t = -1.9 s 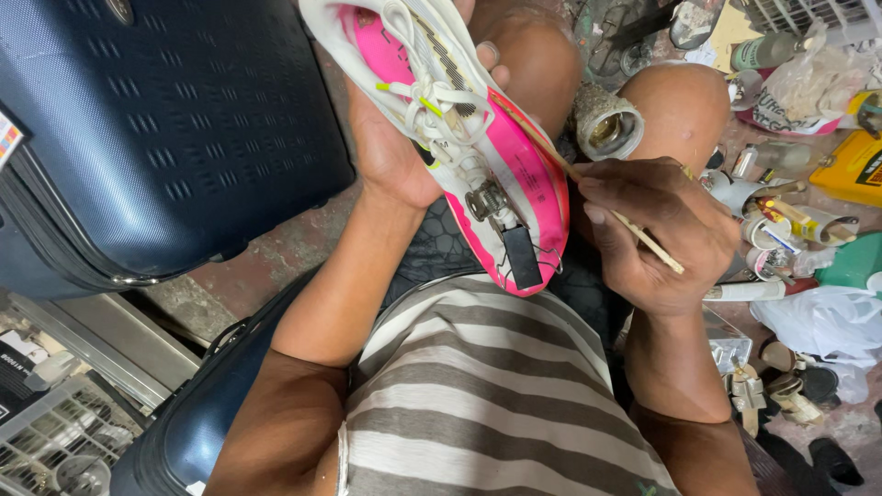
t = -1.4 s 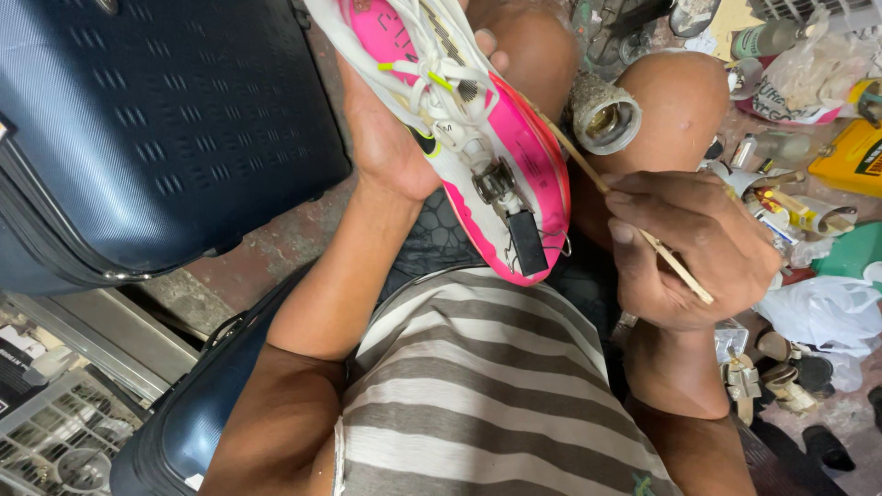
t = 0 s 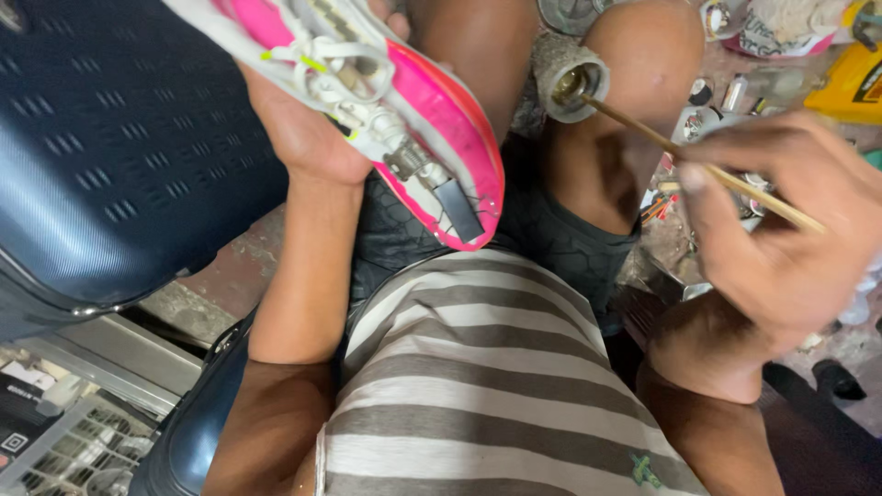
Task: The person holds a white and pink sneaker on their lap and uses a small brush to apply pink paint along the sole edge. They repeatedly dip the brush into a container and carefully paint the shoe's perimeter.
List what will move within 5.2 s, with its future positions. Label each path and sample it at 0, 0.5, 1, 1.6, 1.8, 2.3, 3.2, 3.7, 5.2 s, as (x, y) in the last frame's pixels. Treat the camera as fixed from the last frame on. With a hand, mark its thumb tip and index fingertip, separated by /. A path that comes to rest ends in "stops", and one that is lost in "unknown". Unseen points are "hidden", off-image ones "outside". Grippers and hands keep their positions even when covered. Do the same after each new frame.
white and pink sneaker: (365, 94) (339, 91) (383, 101) (401, 109) (401, 111) (404, 109) (409, 106) (410, 107) (374, 103)
thin wooden brush stick: (703, 163) (639, 83) (758, 89) (589, 155) (569, 160) (563, 188) (553, 175) (545, 164) (618, 93)
left hand: (237, 33)/(332, 0) (240, 39)/(326, 6) (241, 14)/(346, 8) (242, 26)/outside (241, 25)/(352, 2) (247, 29)/outside (240, 17)/(366, 3) (249, 19)/outside (248, 34)/(339, 4)
right hand: (698, 172)/(705, 158) (636, 86)/(635, 75) (842, 158)/(804, 138) (616, 171)/(630, 156) (579, 163)/(596, 158) (562, 177)/(570, 183) (562, 172)/(563, 169) (558, 164)/(555, 161) (627, 99)/(623, 91)

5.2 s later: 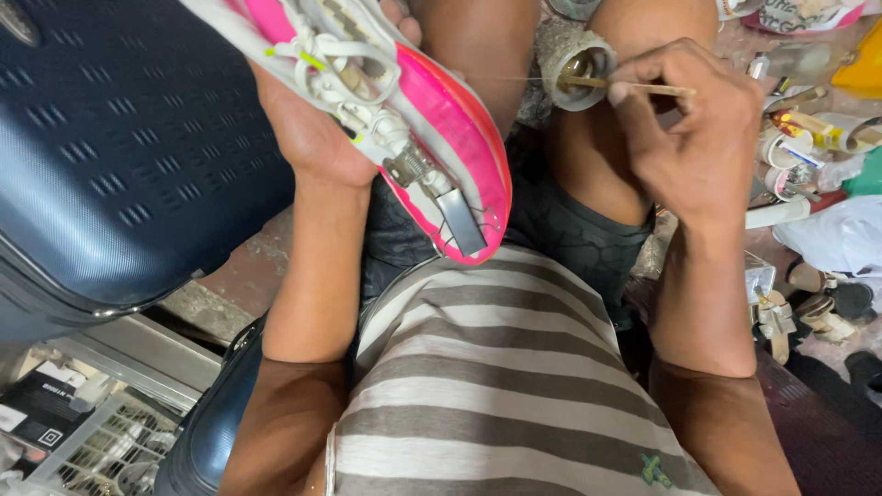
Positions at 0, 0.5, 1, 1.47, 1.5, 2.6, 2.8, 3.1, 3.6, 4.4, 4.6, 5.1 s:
white and pink sneaker: (379, 102) (400, 101) (411, 101) (413, 99) (413, 99) (412, 99) (408, 94) (391, 92) (389, 95) (414, 93) stops
thin wooden brush stick: (626, 85) (822, 92) (597, 169) (563, 169) (564, 172) (570, 184) (579, 196) (734, 172) (617, 93) (624, 164) (591, 160) (595, 186)
left hand: (255, 38)/(343, 5) (257, 9)/(367, 3) (264, 13)/outside (261, 17)/outside (260, 16)/outside (264, 17)/outside (259, 12)/outside (254, 20)/outside (260, 25)/(360, 3) (267, 3)/outside (272, 9)/outside (266, 5)/outside
right hand: (635, 91)/(631, 83) outside/(854, 164) (619, 178)/(629, 168) (570, 168)/(578, 168) (572, 170)/(579, 172) (573, 178)/(576, 174) (583, 191)/(587, 190) (699, 155)/(694, 162) (626, 95)/(625, 95) (655, 183)/(655, 167) (608, 169)/(611, 159) (599, 181)/(602, 180)

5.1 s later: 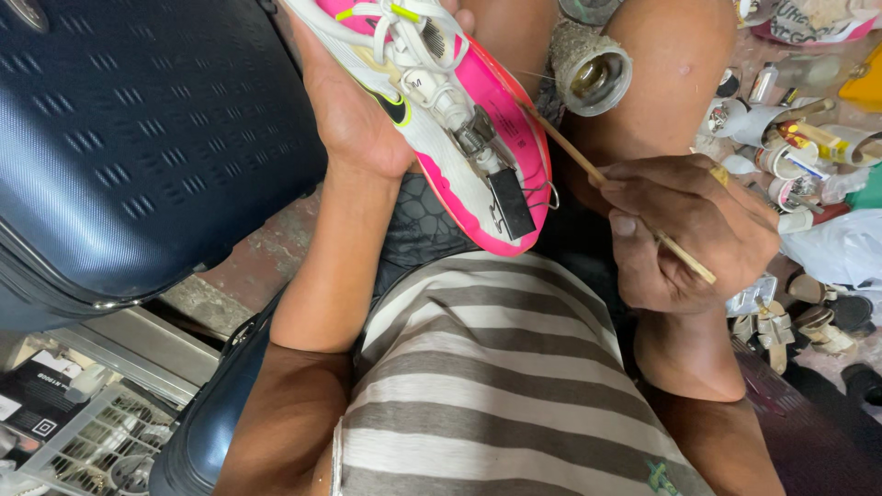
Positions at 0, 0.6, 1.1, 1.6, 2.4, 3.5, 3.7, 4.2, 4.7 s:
white and pink sneaker: (433, 94) (422, 92) (408, 80) (377, 79) (374, 79) (417, 84) (417, 85) (420, 84) (427, 82)
thin wooden brush stick: (617, 193) (611, 212) (620, 238) (692, 138) (635, 100) (616, 171) (601, 172) (615, 202) (592, 178)
left hand: (288, 1)/outside (290, 1)/(382, 2) (317, 42)/outside (293, 55)/(357, 8) (294, 60)/(359, 7) (299, 31)/outside (301, 37)/outside (295, 22)/outside (302, 21)/outside
right hand: (622, 188)/(625, 187) (603, 209)/(606, 202) (618, 238)/(615, 229) (682, 162)/(679, 153) (642, 105)/(637, 101) (637, 182)/(643, 169) (615, 175)/(617, 173) (612, 197)/(620, 195) (598, 182)/(591, 172)

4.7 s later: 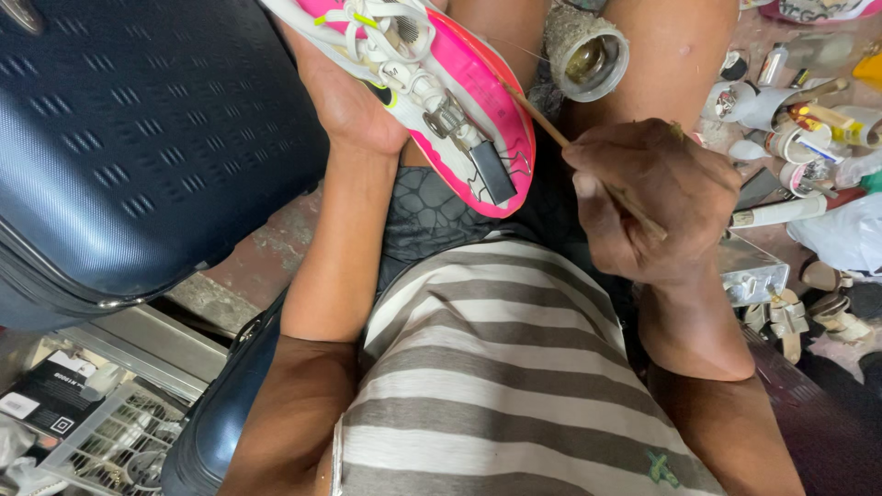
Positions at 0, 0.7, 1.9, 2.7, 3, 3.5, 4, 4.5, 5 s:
white and pink sneaker: (419, 72) (407, 69) (399, 70) (411, 72) (416, 73) stops
thin wooden brush stick: (584, 160) (588, 186) (634, 80) (702, 125) (649, 133) (596, 150) (596, 169) (586, 158) (602, 215)
left hand: (290, 15)/outside (287, 10)/outside (297, 23)/outside (289, 13)/outside (316, 46)/outside (280, 13)/outside (281, 13)/outside (285, 19)/outside (293, 27)/outside
right hand: (590, 164)/(582, 154) (585, 184)/(583, 174) (641, 94)/(631, 83) (752, 142)/(735, 133) (683, 154)/(675, 141) (593, 145)/(600, 146) (597, 165)/(599, 161) (589, 162)/(585, 152) (597, 211)/(596, 205)

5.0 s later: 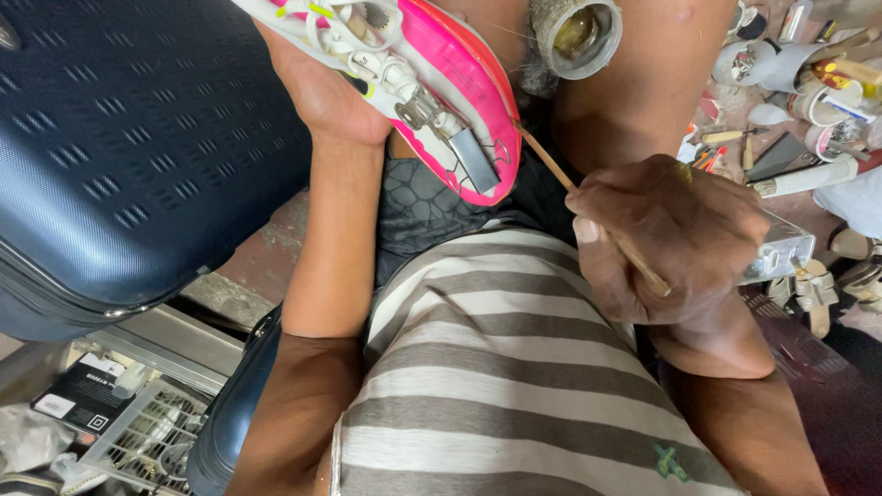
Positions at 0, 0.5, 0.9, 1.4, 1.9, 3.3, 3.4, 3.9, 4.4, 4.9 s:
white and pink sneaker: (397, 63) (391, 60) (395, 69) (393, 65) (374, 64) (338, 58) (336, 55) (356, 49) (363, 45) (366, 46)
thin wooden brush stick: (593, 207) (603, 193) (579, 187) (590, 213) (590, 229) (645, 51) (640, 50) (711, 132) (590, 152) (582, 170)
left hand: (264, 16)/outside (284, 24)/outside (271, 15)/outside (312, 40)/outside (282, 40)/outside (265, 54)/outside (263, 53)/outside (282, 50)/(299, 3) (279, 43)/outside (270, 34)/outside
right hand: (587, 202)/(585, 195) (597, 195)/(598, 189) (572, 182)/(571, 177) (587, 204)/(583, 202) (587, 222)/(585, 217) (659, 72)/(645, 59) (651, 66)/(639, 55) (747, 135)/(722, 122) (592, 148)/(595, 146) (586, 167)/(580, 162)

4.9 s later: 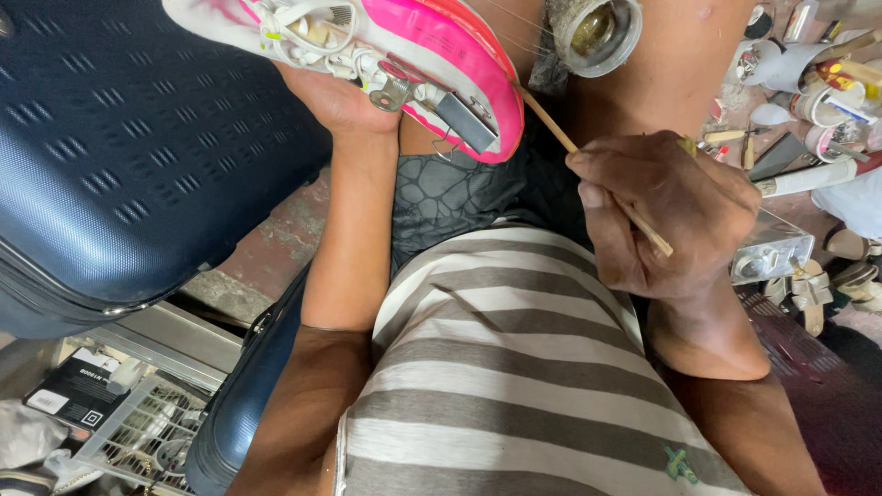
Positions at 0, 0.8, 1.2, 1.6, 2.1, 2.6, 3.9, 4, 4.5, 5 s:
white and pink sneaker: (369, 44) (336, 44) (298, 53) (279, 40) (292, 41) (295, 33) (416, 60) (420, 65) (419, 80) (416, 88)
thin wooden brush stick: (593, 169) (734, 186) (636, 155) (553, 129) (564, 132) (561, 130) (575, 112) (573, 108) (565, 108) (562, 107)
left hand: (273, 31)/outside (350, 98)/(299, 16) (290, 56)/outside (231, 11)/outside (205, 17)/outside (203, 6)/outside (505, 140)/(540, 87) (512, 126)/(552, 82) (490, 150)/(518, 98) (487, 163)/(507, 108)
right hand: (597, 167)/(591, 161) (824, 261)/(767, 211) (734, 148)/(738, 97) (530, 116)/(490, 107) (522, 111)/(511, 125) (512, 108)/(494, 95) (531, 115)/(529, 120) (527, 113)/(536, 125) (520, 125)/(535, 131) (520, 123)/(524, 133)

